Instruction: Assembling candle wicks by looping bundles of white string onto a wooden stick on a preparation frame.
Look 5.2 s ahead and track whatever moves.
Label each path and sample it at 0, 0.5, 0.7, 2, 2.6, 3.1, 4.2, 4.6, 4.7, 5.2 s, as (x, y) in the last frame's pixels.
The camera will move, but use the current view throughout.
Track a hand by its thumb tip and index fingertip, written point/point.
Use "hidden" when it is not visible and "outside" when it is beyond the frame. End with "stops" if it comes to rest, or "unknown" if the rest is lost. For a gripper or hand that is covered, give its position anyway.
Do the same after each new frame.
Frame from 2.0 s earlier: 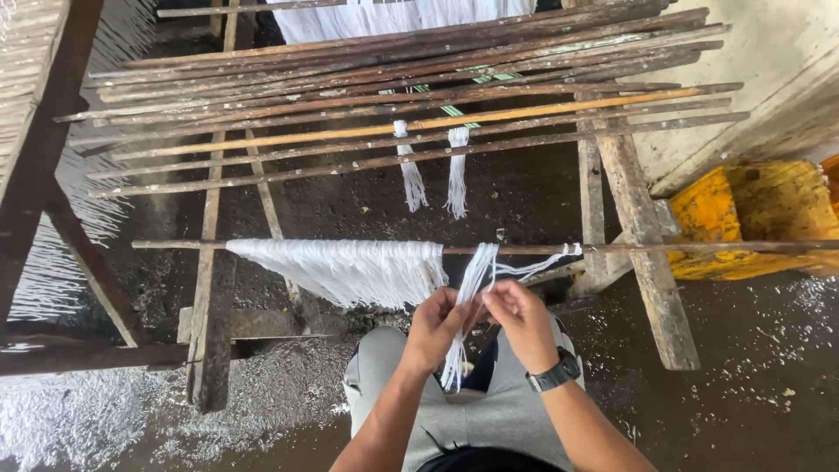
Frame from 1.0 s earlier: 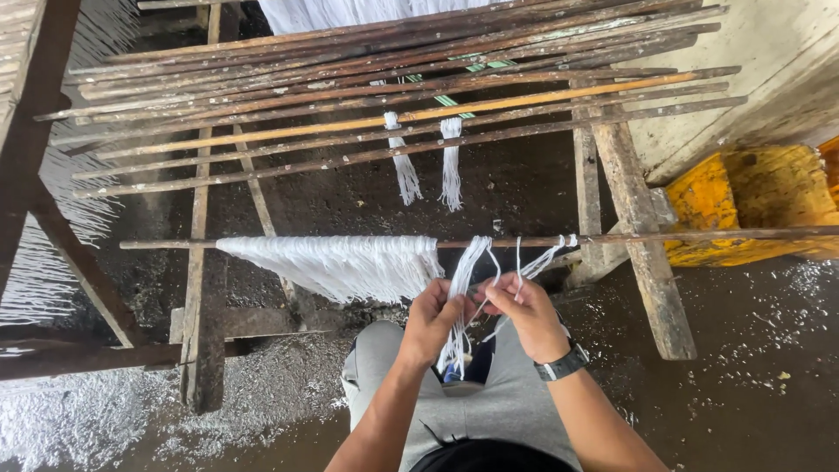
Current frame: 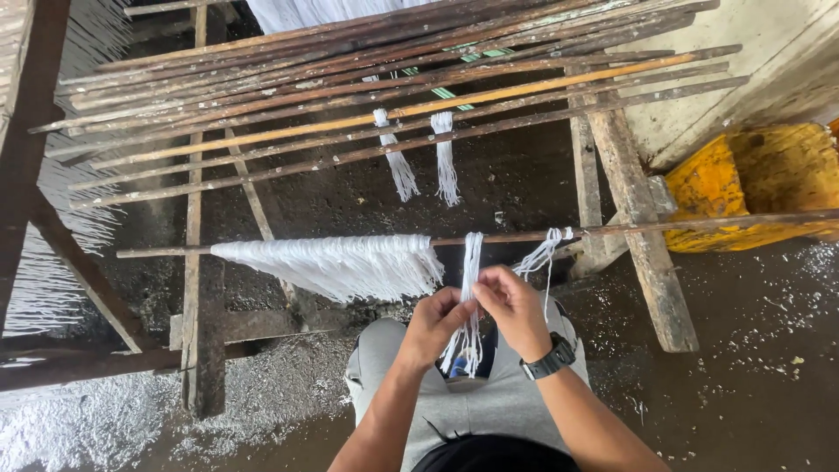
left hand: (475, 306)/(475, 310) (476, 298)/(473, 295) (478, 305)/(473, 302) (477, 309)/(473, 313) (471, 317)/(472, 312) (470, 367)/(465, 362) (466, 291)/(466, 289) (461, 279)/(464, 286) stops
right hand: (474, 286)/(477, 282) (482, 290)/(485, 286) (486, 290)/(486, 287) (484, 315)/(483, 309) (480, 319)/(478, 308) (470, 299)/(466, 298) (482, 295)/(483, 287) (498, 276)/(494, 270) (494, 279)/(492, 272) (485, 290)/(481, 288)

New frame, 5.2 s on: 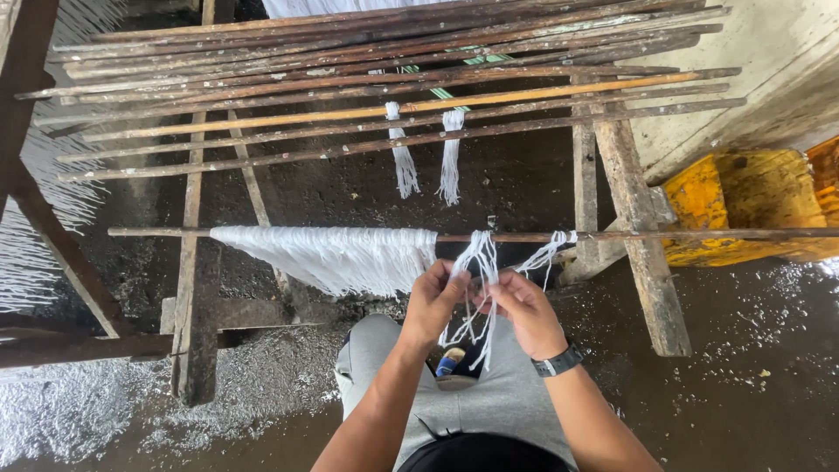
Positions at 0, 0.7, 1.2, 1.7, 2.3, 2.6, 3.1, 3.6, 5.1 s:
bundle of white wick strings: (477, 271) (476, 266) (473, 273) (482, 269) (484, 268) (488, 268) (491, 265) (501, 267) (508, 283)
left hand: (472, 275)/(472, 280) (468, 297)/(466, 298) (453, 295)/(456, 297) (457, 265)/(462, 267) (457, 270)/(457, 265) (481, 279)/(474, 271) (475, 284)/(475, 276) (468, 293)/(459, 289) (509, 299)/(505, 292)
right hand: (489, 289)/(485, 287) (493, 293)/(491, 284) (493, 271)/(481, 268) (486, 274)/(485, 273) (485, 280)/(486, 282) (489, 277)/(488, 279) (490, 283)/(493, 279) (505, 281)/(498, 276) (501, 316)/(496, 305)

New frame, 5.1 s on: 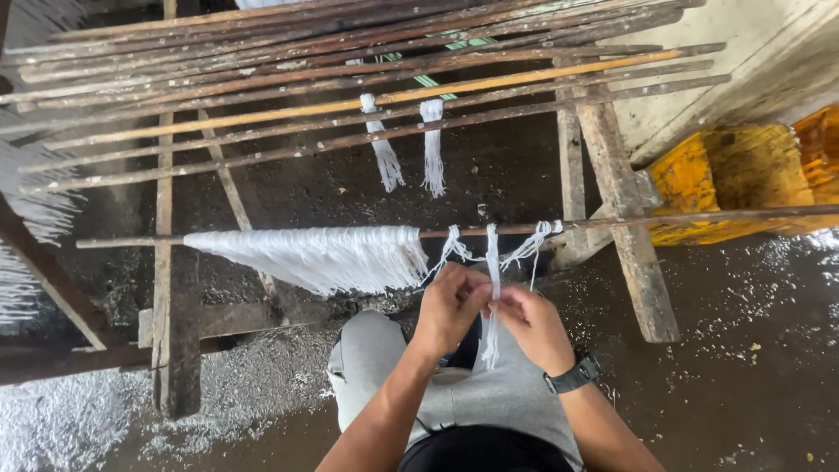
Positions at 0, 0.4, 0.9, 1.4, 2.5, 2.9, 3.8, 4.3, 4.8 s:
bundle of white wick strings: (494, 275) (488, 273) (483, 272) (477, 274) (477, 275) (474, 263) (478, 273) (478, 273) (488, 262)
left hand: (495, 292)/(491, 285) (487, 292)/(486, 292) (475, 294)/(476, 288) (476, 298)/(475, 296) (472, 305)/(476, 309) (439, 286)/(450, 291) (470, 308)/(472, 311) (469, 309)/(466, 309) (457, 303)/(455, 306)
right hand: (488, 309)/(483, 298) (500, 284)/(492, 278) (500, 274)/(499, 278) (479, 306)/(482, 291) (479, 299)/(477, 285) (500, 286)/(495, 286) (474, 300)/(472, 294) (477, 300)/(475, 295) (510, 290)/(508, 280)

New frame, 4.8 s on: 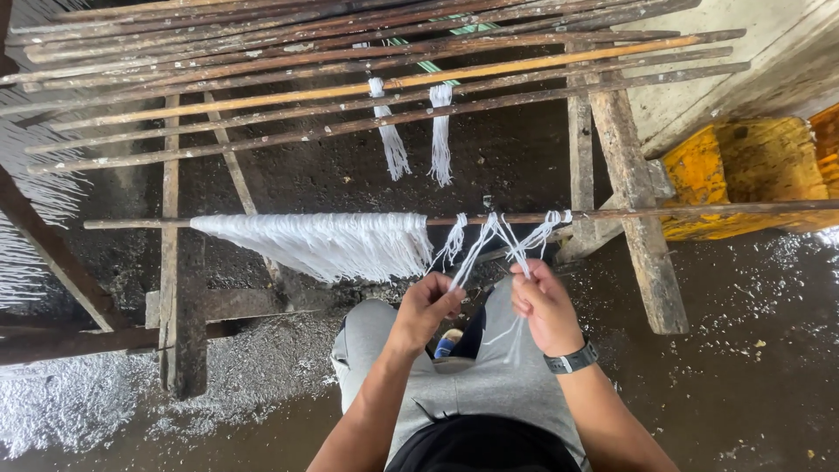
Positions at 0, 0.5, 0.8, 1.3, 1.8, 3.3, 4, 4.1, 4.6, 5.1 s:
bundle of white wick strings: (494, 252) (488, 263) (493, 253) (492, 261) (497, 258) (513, 248) (534, 237) stops
small bundle of white wick strings: (452, 240) (452, 240) (452, 240) (452, 240) (452, 240) (452, 240) (452, 240) (452, 240) (466, 276) (460, 263)
left hand: (462, 293)/(460, 296) (480, 298)/(479, 303) (463, 290)/(471, 295) (477, 303)/(477, 299) (466, 294)/(466, 295) (534, 266)/(520, 234) (455, 289)/(451, 268) (432, 285)/(432, 266) (469, 280)/(470, 270) (462, 279)/(463, 280)
right hand: (516, 280)/(514, 271) (477, 288)/(477, 284) (514, 275)/(511, 277) (480, 279)/(481, 273) (498, 281)/(494, 278) (512, 289)/(507, 271) (472, 270)/(478, 245) (462, 256)/(470, 229) (473, 286)/(470, 275) (494, 277)/(487, 277)

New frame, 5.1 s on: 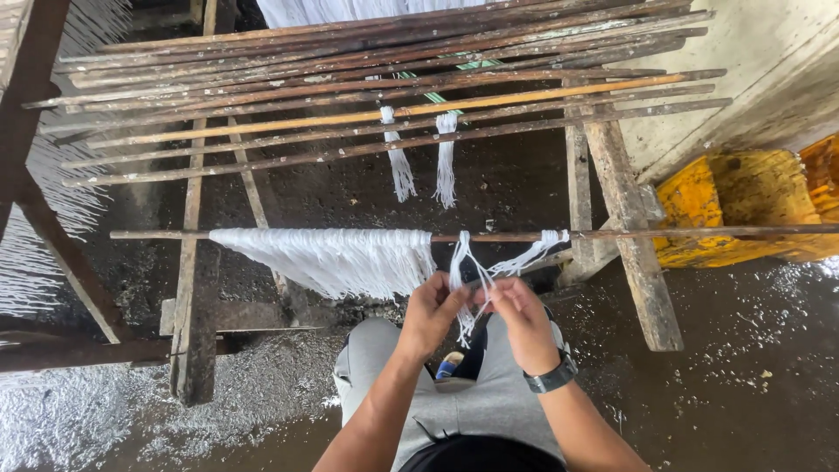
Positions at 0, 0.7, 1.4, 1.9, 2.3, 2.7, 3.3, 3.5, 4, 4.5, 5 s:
left hand: (464, 292)/(465, 294) (450, 290)/(456, 297) (468, 317)/(468, 318) (466, 319)/(466, 321) (471, 324)/(467, 322) (436, 302)/(437, 306) (464, 327)/(461, 327) (461, 324)/(459, 326) (450, 320)/(452, 324) (461, 333)/(461, 334) (458, 319)/(461, 330)
right hand: (495, 291)/(488, 291) (514, 266)/(500, 266) (465, 308)/(466, 303) (474, 305)/(476, 305) (471, 312)/(473, 311) (504, 306)/(500, 312) (463, 316)/(465, 313) (469, 314)/(467, 313) (471, 315)/(470, 316) (460, 318)/(461, 315) (460, 304)/(463, 297)

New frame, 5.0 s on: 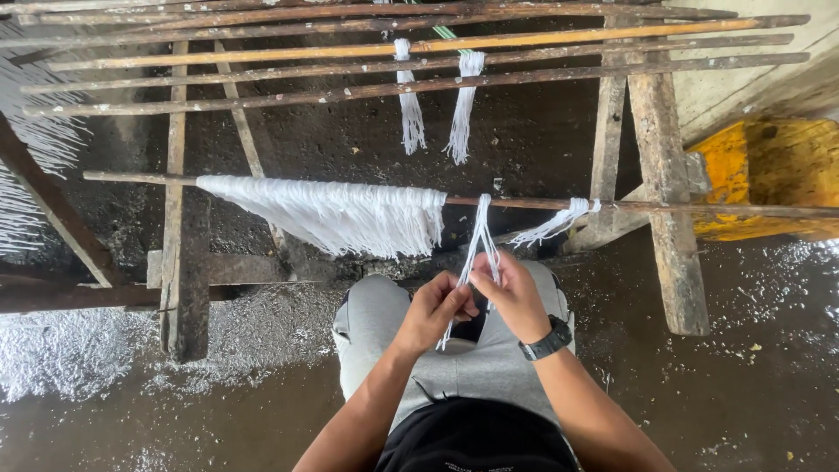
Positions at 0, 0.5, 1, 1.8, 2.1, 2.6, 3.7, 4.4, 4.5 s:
left hand: (468, 288)/(470, 299) (457, 280)/(461, 289) (469, 296)/(468, 299) (479, 301)/(467, 299) (477, 249)/(469, 249) (468, 217)/(475, 223) (455, 295)/(466, 305) (438, 299)/(443, 305) (440, 302)/(445, 307)
right hand: (471, 273)/(474, 264) (499, 266)/(495, 268) (461, 285)/(464, 279) (477, 276)/(474, 268) (482, 279)/(476, 274) (484, 280)/(479, 272) (483, 272)/(477, 262) (491, 256)/(491, 235) (490, 250)/(486, 225)

